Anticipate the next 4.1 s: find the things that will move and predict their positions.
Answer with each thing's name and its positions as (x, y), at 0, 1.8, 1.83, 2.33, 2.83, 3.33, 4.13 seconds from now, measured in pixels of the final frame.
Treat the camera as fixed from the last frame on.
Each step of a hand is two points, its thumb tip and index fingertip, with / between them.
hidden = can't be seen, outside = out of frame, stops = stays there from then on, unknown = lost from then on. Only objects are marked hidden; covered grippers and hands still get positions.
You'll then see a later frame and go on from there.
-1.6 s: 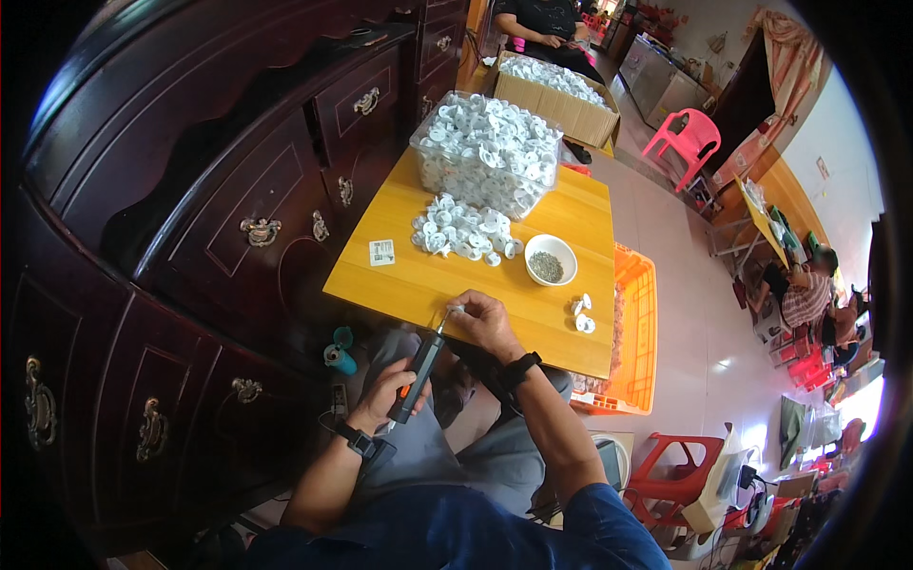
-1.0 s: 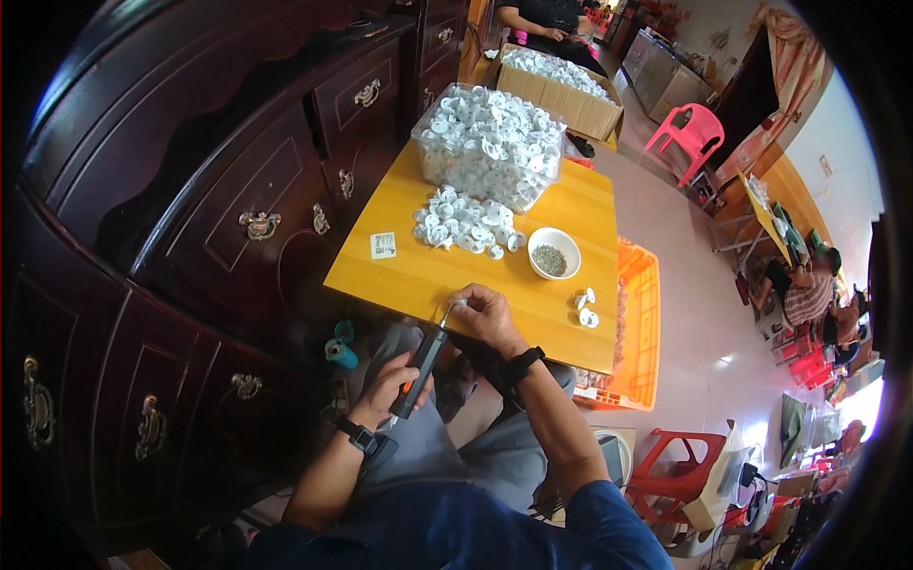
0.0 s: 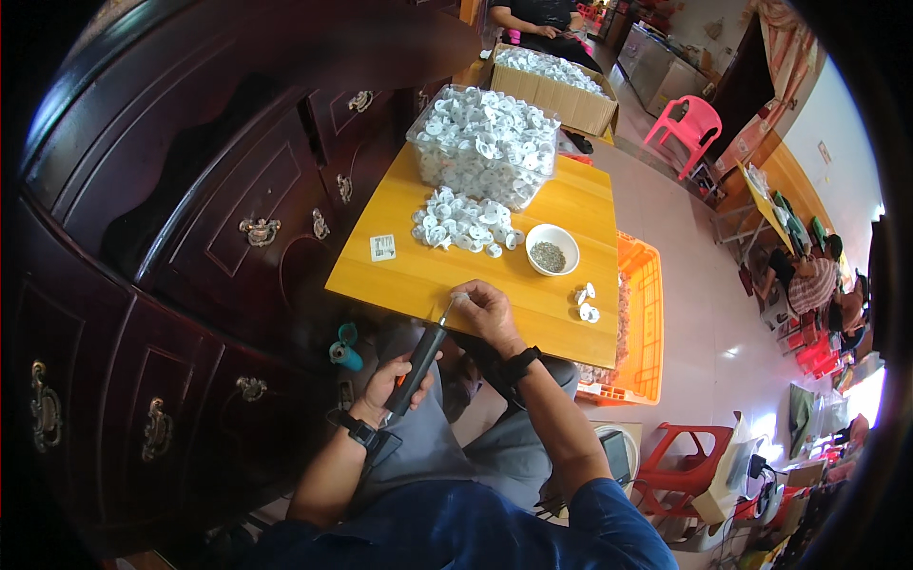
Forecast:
dark grey electric screwdriver: (418, 368) (397, 364) (398, 365) (393, 364) (397, 363) (415, 366) (421, 366)
left hand: (409, 362)/(438, 354) (387, 364)/(414, 354) (387, 364)/(414, 353) (386, 365)/(403, 358) (391, 367)/(410, 357) (408, 370)/(423, 365) (415, 368)/(432, 363)
right hand: (455, 300)/(454, 298) (446, 269)/(439, 256) (448, 272)/(442, 259) (530, 243)/(528, 240) (530, 251)/(532, 251) (528, 248)/(531, 249) (534, 234)/(539, 235)

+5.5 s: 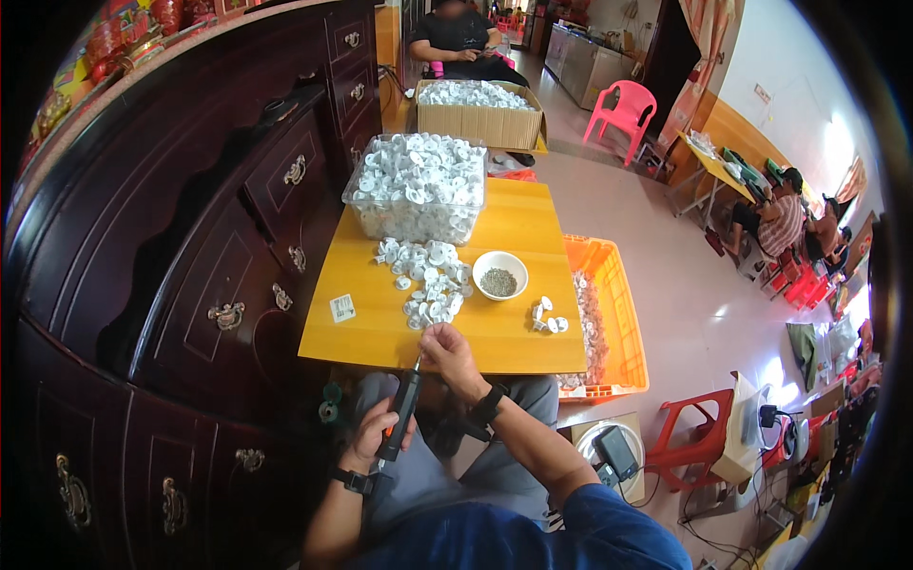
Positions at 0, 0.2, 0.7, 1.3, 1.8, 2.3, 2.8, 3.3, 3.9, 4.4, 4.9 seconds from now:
small white plastic part: hidden hidden hidden (437, 311) (448, 314) (449, 334) (455, 335) (452, 340) (452, 343) stops
left hand: (394, 415)/(412, 405) (393, 412)/(410, 401) (392, 411)/(409, 397) (395, 411)/(413, 395) (396, 411)/(414, 396) (400, 411)/(419, 399) (402, 411)/(419, 402) (413, 413)/(423, 409) stops
right hand: (423, 337)/(423, 338) (427, 333)/(425, 331) (452, 327)/(458, 313) (443, 325)/(440, 304) (448, 318)/(452, 308) (453, 326)/(443, 324) (449, 334)/(444, 332) (446, 345)/(444, 337) (444, 346)/(442, 341) stops

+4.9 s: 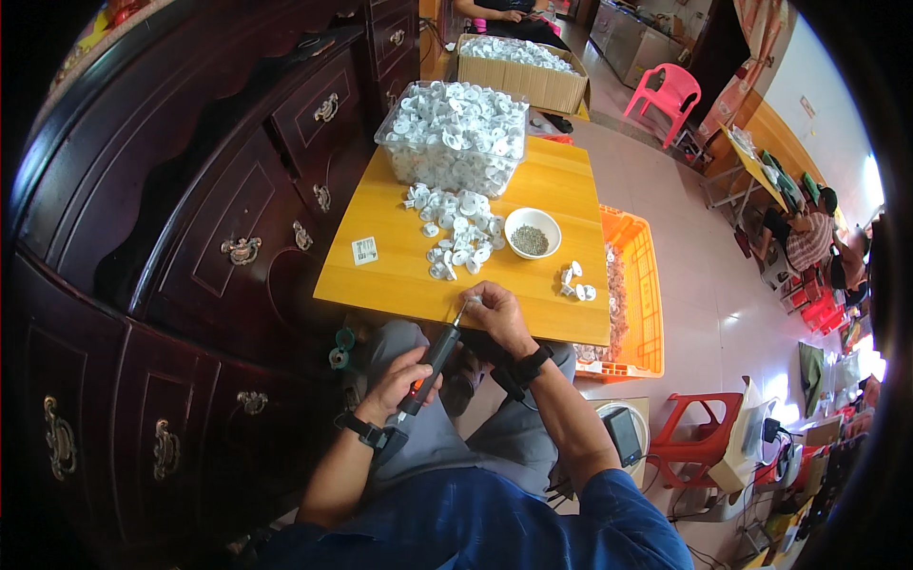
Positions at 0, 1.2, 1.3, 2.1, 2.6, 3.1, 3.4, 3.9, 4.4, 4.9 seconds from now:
left hand: (428, 368)/(439, 364) (429, 368)/(440, 363) (429, 367)/(441, 361) (429, 363)/(449, 354) (416, 364)/(436, 355) stops
right hand: (465, 303)/(464, 298) (465, 304)/(464, 299) (465, 304)/(463, 298) (473, 299)/(469, 295) (554, 282)/(550, 279) (531, 239)/(531, 234) (525, 234)/(528, 233) (523, 238)/(529, 234) (528, 226)/(531, 223) (473, 282)/(473, 279)

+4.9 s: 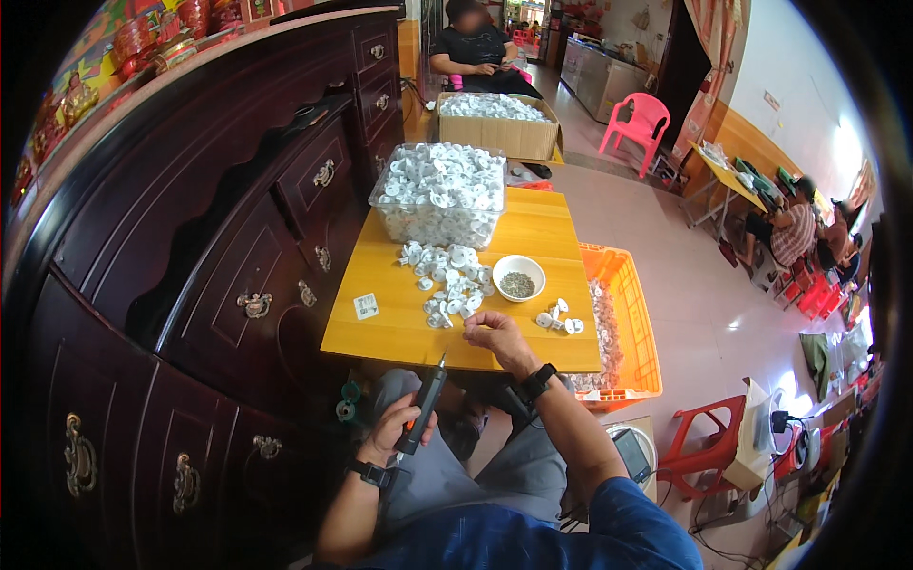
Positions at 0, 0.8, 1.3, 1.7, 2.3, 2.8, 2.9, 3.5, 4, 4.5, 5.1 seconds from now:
small white plastic part: hidden hidden hidden (470, 308) (478, 329) (474, 333) (473, 334) (469, 337) stops
left hand: (417, 409)/(433, 402) (421, 412)/(436, 404) (423, 410)/(436, 402) (423, 409)/(436, 401) (432, 408)/(445, 401) stops
right hand: (468, 328)/(468, 325) (457, 341)/(455, 340) (462, 335)/(460, 329) (468, 316)/(474, 304) (474, 331)/(473, 320) (471, 337)/(469, 328) (470, 337)/(468, 329) (469, 341)/(466, 333) (468, 345)/(465, 334) stops

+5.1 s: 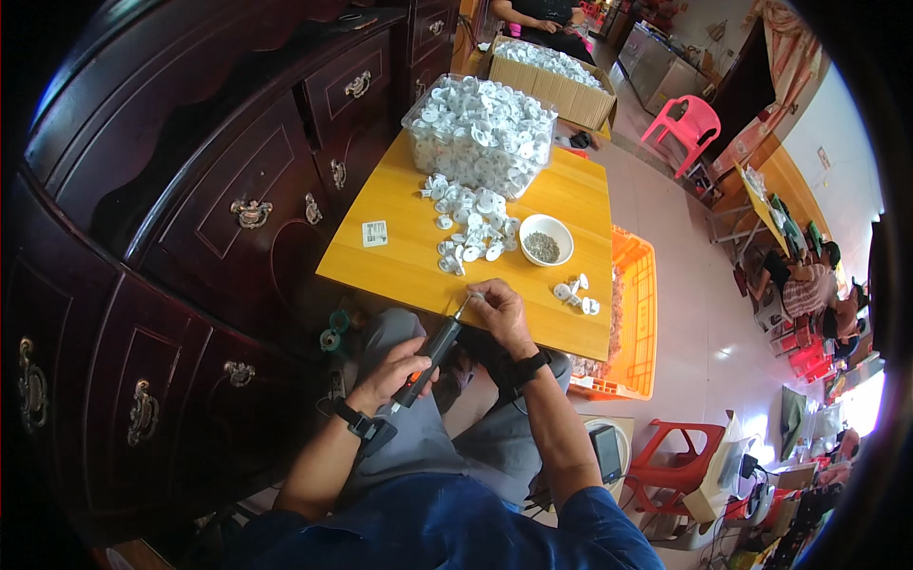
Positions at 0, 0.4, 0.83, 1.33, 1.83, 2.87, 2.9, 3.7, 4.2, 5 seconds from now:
dark grey electric screwdriver: (429, 361) (431, 361) (429, 362) (430, 359) (432, 361) (412, 356) stops
small white plastic part: (475, 295) (479, 296) (474, 297) (475, 294) (499, 293) hidden hidden hidden hidden hidden
left hand: (428, 361)/(436, 360) (431, 360)/(440, 357) (429, 361)/(438, 357) (430, 357)/(439, 353) (428, 359)/(441, 357) (412, 361)/(419, 361) stops
right hand: (470, 300)/(470, 290) (474, 300)/(474, 291) (470, 302)/(470, 292) (469, 299)/(470, 290) (496, 292)/(493, 285) (529, 246)/(531, 244) (529, 245)/(532, 244) (527, 252)/(524, 247) (466, 292)/(464, 290) (463, 294)/(459, 284)

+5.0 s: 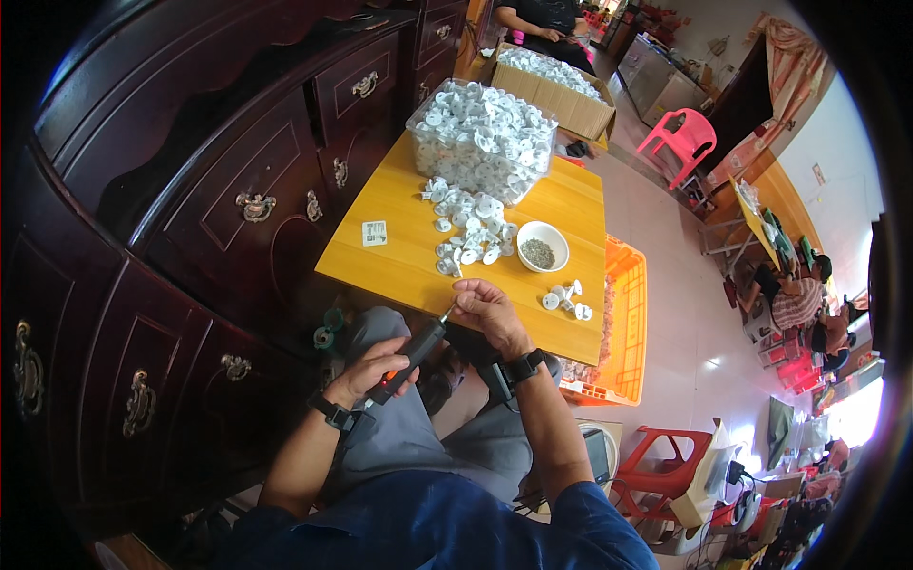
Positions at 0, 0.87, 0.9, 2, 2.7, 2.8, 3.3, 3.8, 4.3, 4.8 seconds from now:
small white plastic part: hidden (451, 267) (452, 267) (473, 286) (463, 287) stops
right hand: (462, 297)/(457, 286) (456, 278)/(458, 258) (456, 279)/(457, 258) (469, 282)/(470, 277) (461, 288)/(458, 280) (460, 290)/(457, 282) (459, 293)/(457, 284) stops

